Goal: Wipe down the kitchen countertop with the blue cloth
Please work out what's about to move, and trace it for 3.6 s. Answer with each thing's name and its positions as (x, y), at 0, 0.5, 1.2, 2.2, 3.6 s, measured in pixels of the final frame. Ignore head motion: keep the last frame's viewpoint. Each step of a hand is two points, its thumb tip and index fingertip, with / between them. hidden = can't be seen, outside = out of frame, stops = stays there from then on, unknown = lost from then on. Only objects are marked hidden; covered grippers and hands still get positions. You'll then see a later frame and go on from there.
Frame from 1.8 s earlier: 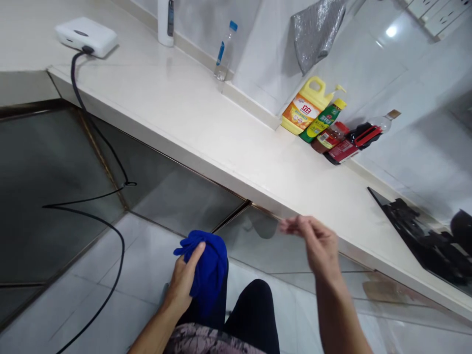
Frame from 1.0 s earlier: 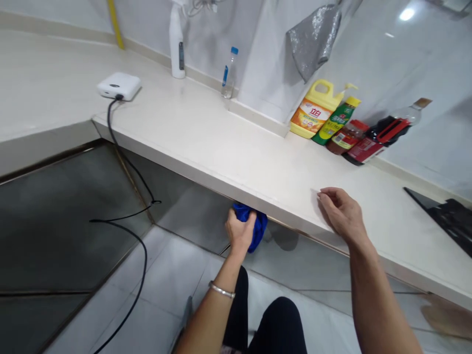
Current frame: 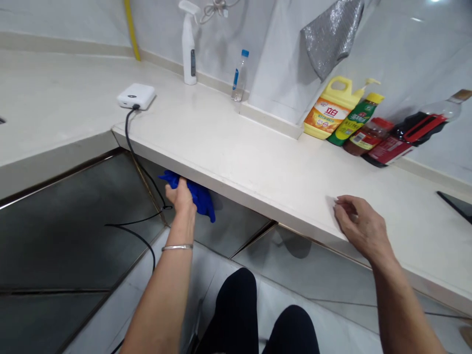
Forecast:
blue cloth: (193, 194) (205, 200) (261, 228) (295, 243) (293, 242)
left hand: (184, 174)/(179, 179) (199, 175)/(194, 179) (262, 207)/(250, 204) (298, 224)/(282, 218) (294, 225)/(280, 219)
right hand: (336, 208)/(336, 201) (338, 206)/(332, 203) (354, 236)/(350, 220) (350, 237)/(353, 218) (350, 240)/(356, 219)

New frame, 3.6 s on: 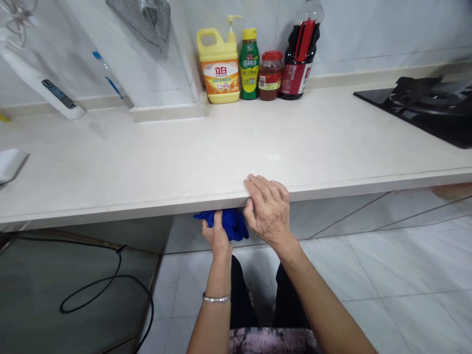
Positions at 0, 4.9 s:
left hand: (218, 208)/(213, 208) (229, 210)/(235, 204)
right hand: (250, 201)/(243, 181) (264, 229)/(260, 208)

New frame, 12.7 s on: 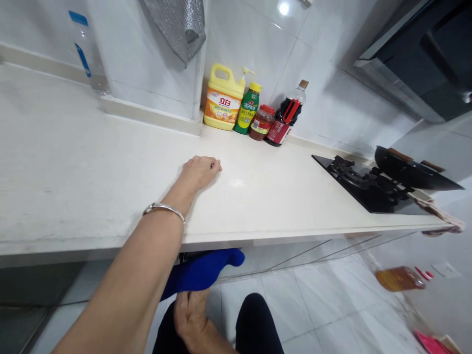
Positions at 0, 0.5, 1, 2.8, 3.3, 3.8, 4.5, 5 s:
blue cloth: hidden hidden (290, 199) (344, 208) (308, 177) (243, 150) (220, 173) (251, 165)
left hand: (218, 163)/(220, 171) (217, 162)/(218, 171) (216, 160)/(217, 171) (185, 158)/(182, 153) (174, 165)/(159, 148) (175, 166)/(160, 149) (167, 159)/(160, 147) unknown

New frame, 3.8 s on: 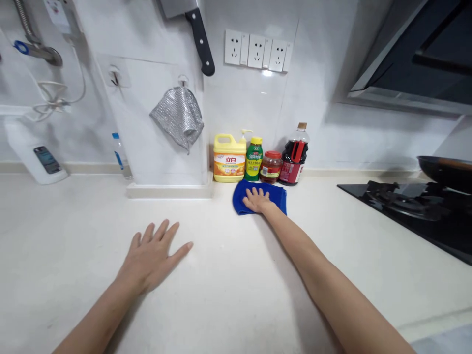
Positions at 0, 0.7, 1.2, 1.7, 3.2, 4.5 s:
blue cloth: (259, 200) (237, 243) (271, 223) (272, 235) (214, 254) (317, 268)
left hand: (189, 245)/(175, 224) (181, 238)/(175, 222) unknown
right hand: (244, 198)/(247, 190) (246, 227)/(235, 221) (269, 221)/(265, 212) (239, 268)/(240, 268) (198, 264)/(195, 237) (300, 268)/(292, 243)

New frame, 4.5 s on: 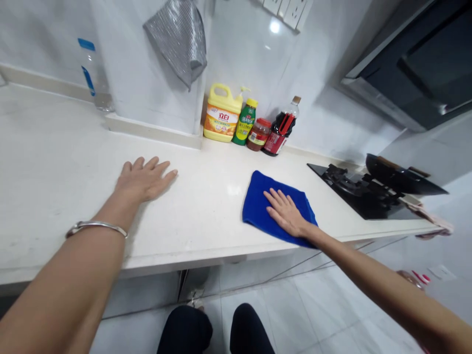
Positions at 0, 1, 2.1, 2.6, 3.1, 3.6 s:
blue cloth: (277, 209) (212, 177) (317, 200) (288, 218) (200, 209) (198, 183)
left hand: (176, 170)/(167, 162) (160, 163)/(155, 156) unknown
right hand: (266, 208)/(264, 193) (201, 174)/(200, 162) (306, 195)/(306, 187) (277, 219)/(273, 201) (185, 216)/(184, 190) (179, 183)/(181, 169)

